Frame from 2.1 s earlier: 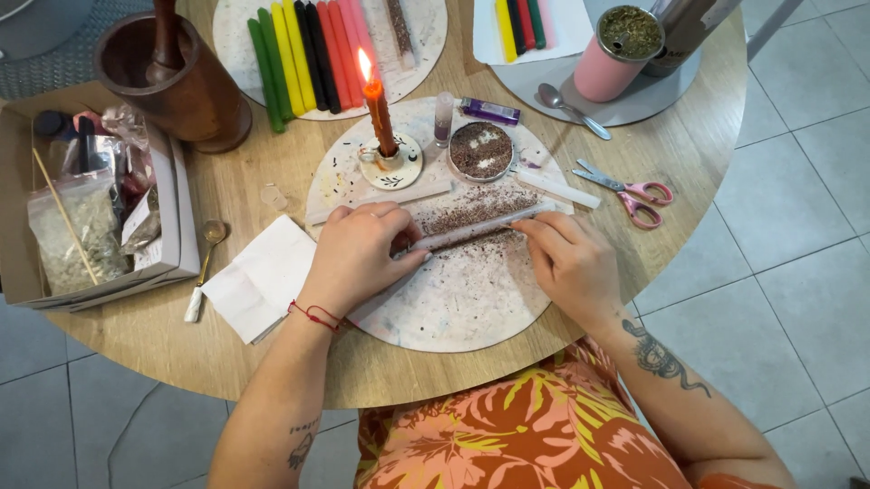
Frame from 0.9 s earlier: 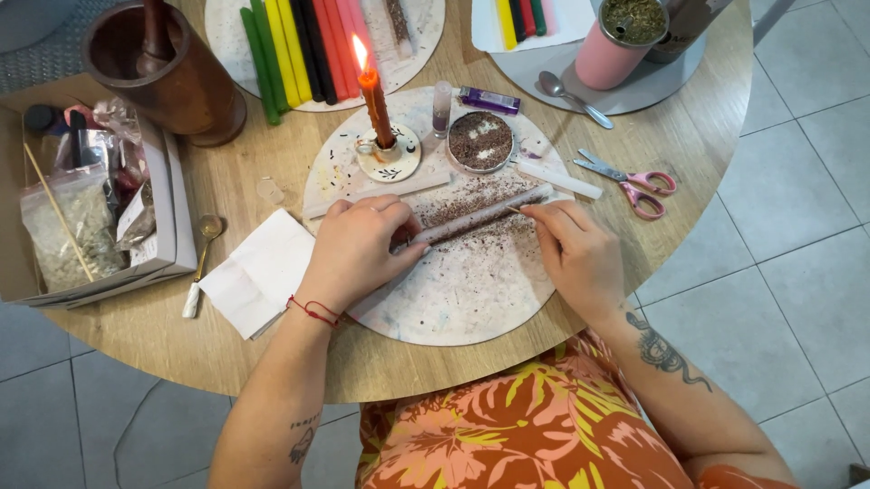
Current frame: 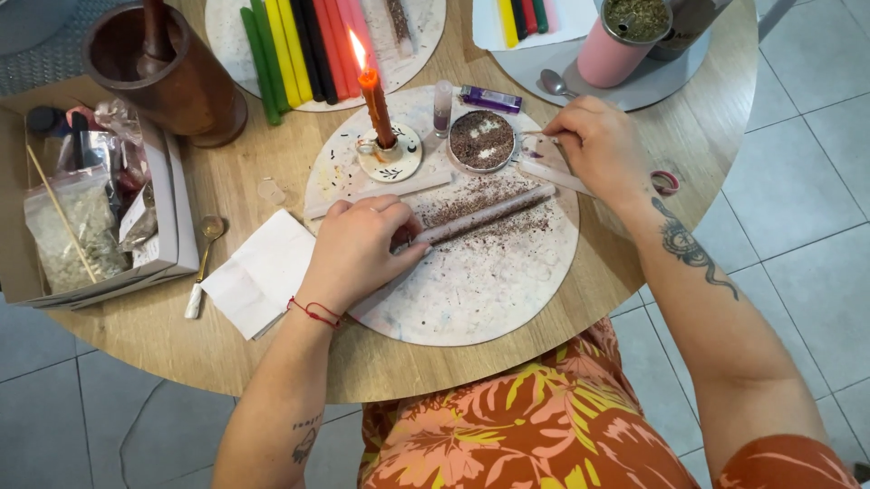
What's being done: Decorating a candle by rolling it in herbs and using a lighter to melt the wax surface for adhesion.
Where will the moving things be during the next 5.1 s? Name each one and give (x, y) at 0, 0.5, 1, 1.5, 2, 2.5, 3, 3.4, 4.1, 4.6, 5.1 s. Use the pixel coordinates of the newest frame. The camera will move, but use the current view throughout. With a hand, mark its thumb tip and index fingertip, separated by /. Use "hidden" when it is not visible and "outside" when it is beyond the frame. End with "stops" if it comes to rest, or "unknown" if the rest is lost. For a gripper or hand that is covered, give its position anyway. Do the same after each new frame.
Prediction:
herb-coated white candle: (483, 215) (483, 216) (463, 192) (439, 180) (439, 176) (438, 175) (437, 176) (439, 180) (442, 182) (452, 188) (481, 224)
thin wooden stick: (536, 132) (551, 128) (568, 127) stops
left hand: (419, 250)/(413, 235) (419, 249)/(414, 233) (407, 196)/(398, 183) (362, 181)/(352, 166) (351, 177)/(345, 161) (349, 176)/(342, 160) (349, 177)/(344, 163) (352, 179)/(346, 164) (356, 181)/(349, 165) (367, 183)/(360, 167) (416, 253)/(409, 239)
right hand: (555, 134)/(549, 132) (561, 150)/(576, 153) (576, 215)/(569, 198) (547, 211)/(550, 208) (532, 209)/(540, 202) (489, 268)/(499, 207) (471, 278)/(481, 197) (482, 287)/(468, 222) (442, 285)/(440, 225) (487, 243)/(514, 171) (543, 210)/(539, 194)

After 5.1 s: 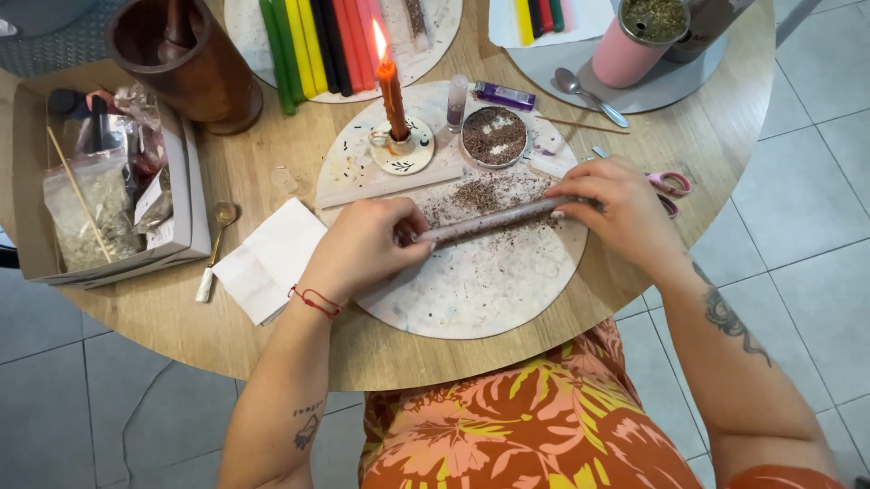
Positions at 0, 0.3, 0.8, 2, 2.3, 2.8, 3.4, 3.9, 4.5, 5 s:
herb-coated white candle: (492, 220) (482, 229) (482, 230) (448, 228) (448, 228) (455, 227) (454, 228) (465, 225) (482, 221) (488, 220)
right hand: (555, 208)/(551, 192) (507, 204)/(497, 182) (477, 202)/(477, 192) (447, 222)/(455, 213) (454, 221)/(461, 212) (466, 219)/(474, 210) (465, 219)/(474, 215) (482, 217)/(488, 212) (488, 188)/(487, 182) (479, 201)/(481, 190)

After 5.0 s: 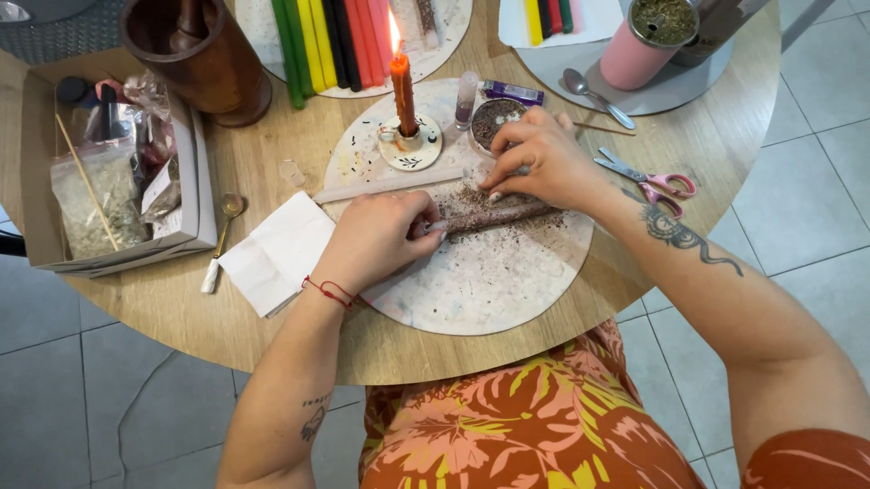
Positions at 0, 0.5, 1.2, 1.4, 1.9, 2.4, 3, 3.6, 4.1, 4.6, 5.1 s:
right hand: (486, 197)/(488, 187) (503, 196)/(514, 189) (487, 205)/(500, 201) (496, 209)/(508, 200) (507, 206)/(517, 198) (514, 206)/(521, 199) (518, 203)/(526, 198) (517, 180)/(517, 174) (482, 196)/(480, 185) (476, 193)/(484, 189) (480, 202)/(469, 186)

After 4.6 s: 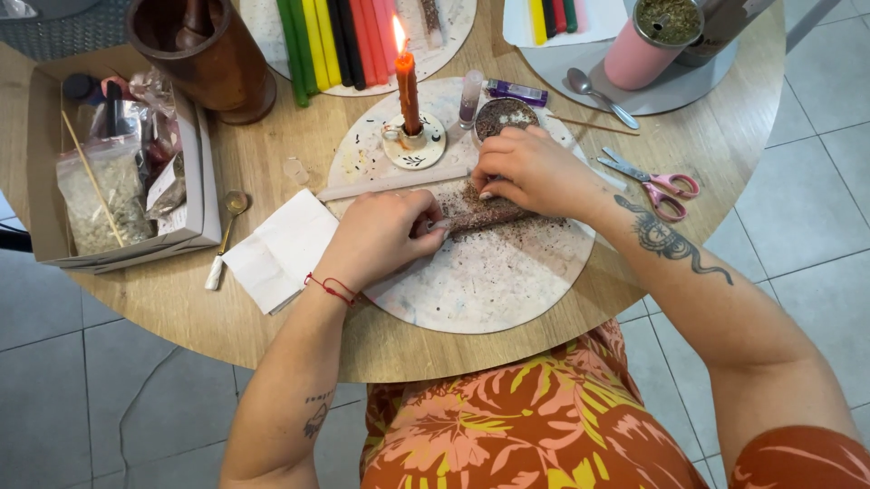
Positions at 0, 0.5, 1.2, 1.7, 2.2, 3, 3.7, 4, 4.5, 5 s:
right hand: (480, 192)/(487, 188) (484, 201)/(473, 184) (498, 185)/(508, 180) (537, 198)/(544, 193) (539, 197)/(545, 192) (556, 199)/(559, 194) (560, 186)/(566, 182) (517, 201)/(514, 184) (479, 201)/(476, 183) (475, 194)/(482, 187)

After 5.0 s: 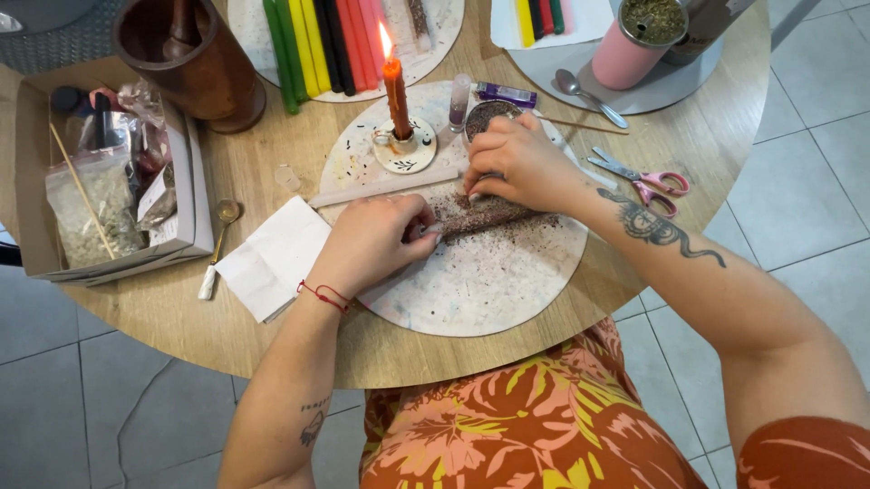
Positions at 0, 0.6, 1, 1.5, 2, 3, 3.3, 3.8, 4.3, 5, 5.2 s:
right hand: (467, 196)/(473, 190) (555, 193)/(563, 192) (556, 192)/(564, 191) (538, 198)/(545, 193) (552, 192)/(553, 191) (562, 194)/(559, 192) (544, 198)/(541, 198) (539, 201)/(537, 197) (517, 185)/(520, 180) (465, 210)/(458, 193) (462, 212)/(456, 201)

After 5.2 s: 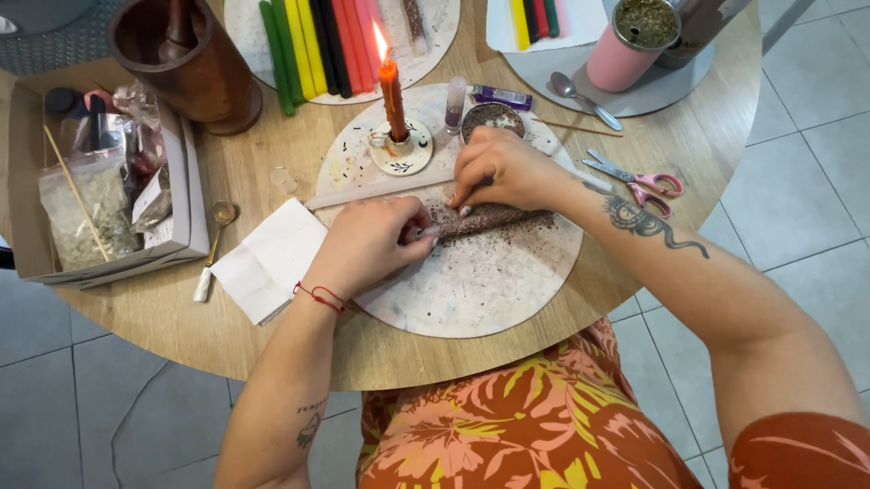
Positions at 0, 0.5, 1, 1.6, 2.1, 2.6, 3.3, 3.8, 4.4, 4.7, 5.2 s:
herb-coated white candle: (488, 219) (487, 220) (485, 220) (484, 221) (469, 224) (436, 230) (441, 230) (487, 219) (474, 223) (475, 224) (489, 218)
right hand: (459, 213)/(453, 203) (474, 204)/(483, 199) (499, 206)/(499, 209) (505, 210)/(500, 207) (479, 216)/(479, 212) (447, 226)/(444, 219) (454, 222)/(446, 223) (526, 208)/(524, 203) (498, 209)/(484, 207) (485, 204)/(494, 203) (561, 177)/(541, 173)

